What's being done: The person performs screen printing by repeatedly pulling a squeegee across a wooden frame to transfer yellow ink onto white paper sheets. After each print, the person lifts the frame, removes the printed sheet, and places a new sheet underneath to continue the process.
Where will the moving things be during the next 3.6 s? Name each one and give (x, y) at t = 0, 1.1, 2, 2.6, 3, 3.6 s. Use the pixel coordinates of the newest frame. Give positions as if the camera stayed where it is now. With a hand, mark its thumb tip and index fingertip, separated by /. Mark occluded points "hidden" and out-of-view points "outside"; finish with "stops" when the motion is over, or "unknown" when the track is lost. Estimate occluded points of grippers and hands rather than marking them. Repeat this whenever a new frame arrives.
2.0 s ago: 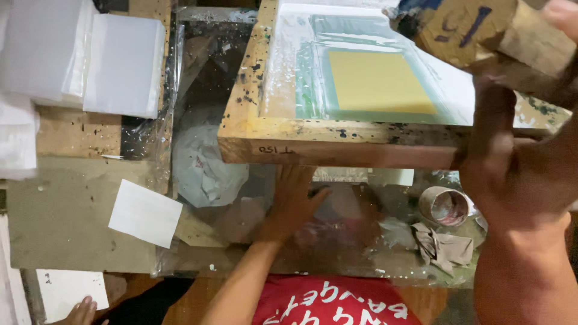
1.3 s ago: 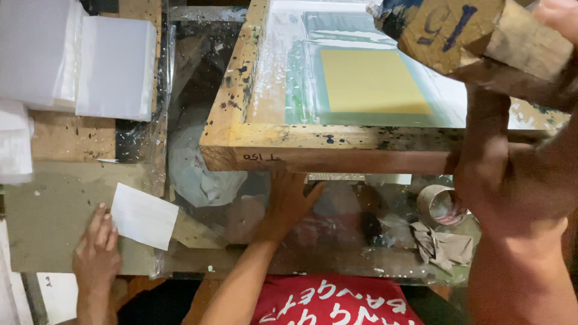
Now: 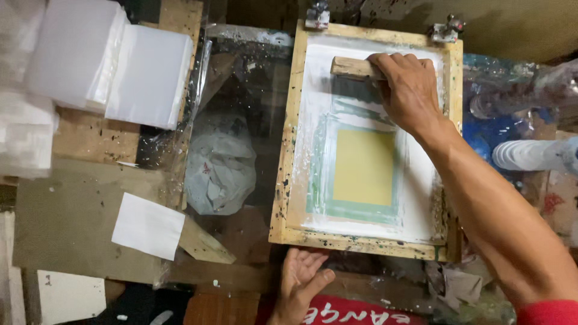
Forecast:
wooden squeegee: (368, 70) (356, 204) (355, 198) (354, 118) (356, 185) (359, 127)
left hand: (328, 276)/(311, 261) (318, 248)/(310, 254) (320, 248)/(304, 260) (321, 250)/(313, 256) stops
right hand: (377, 83)/(372, 69) (372, 219)/(357, 193) (372, 223)/(353, 187) (361, 137)/(357, 110) (363, 200)/(359, 172) (364, 143)/(362, 118)

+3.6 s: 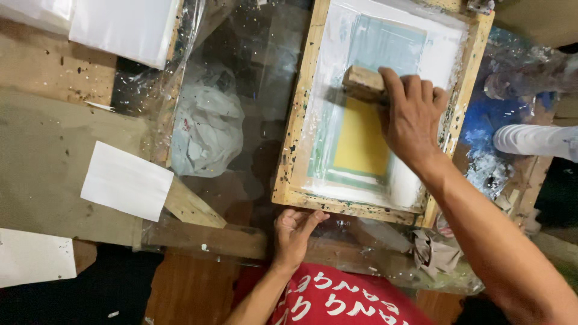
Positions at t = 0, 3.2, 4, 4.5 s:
wooden screen printing frame: (379, 105) hidden hidden (501, 47)
left hand: (322, 218)/(317, 223) (44, 169)/(34, 171) (353, 190)/(342, 160) (358, 179)/(347, 156)

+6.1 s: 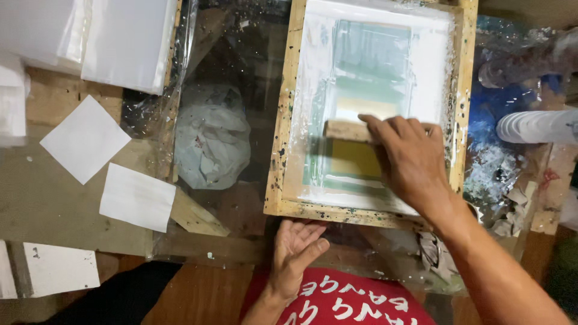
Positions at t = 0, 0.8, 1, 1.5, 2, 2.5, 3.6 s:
wooden squeegee: (363, 133) (361, 156) (368, 81) (354, 170) (354, 146) (366, 70) (368, 68)
left hand: (325, 248)/(307, 234) (326, 242)/(308, 233) (326, 239)/(312, 221) (314, 219)/(311, 218) (315, 219)/(313, 219) (316, 218)/(313, 217) (318, 225)/(300, 233)
right hand: (374, 147)/(367, 121) (373, 163)/(366, 141) (381, 94)/(374, 71) (369, 186)/(355, 158) (366, 159)/(357, 133) (373, 98)/(370, 63) (374, 94)/(369, 55)

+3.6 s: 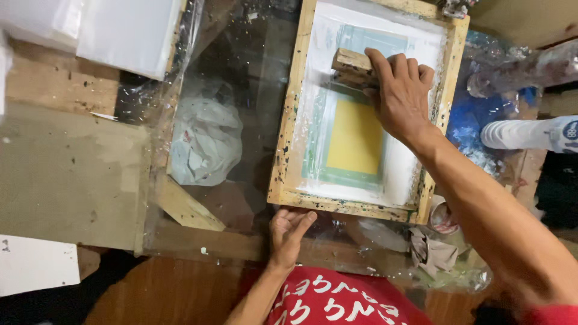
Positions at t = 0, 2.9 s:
wooden screen printing frame: (367, 107) (407, 43)
left hand: (313, 220)/(295, 228) (58, 230)/(40, 234)
right hand: (372, 94)/(371, 56) (522, 142)/(531, 130)

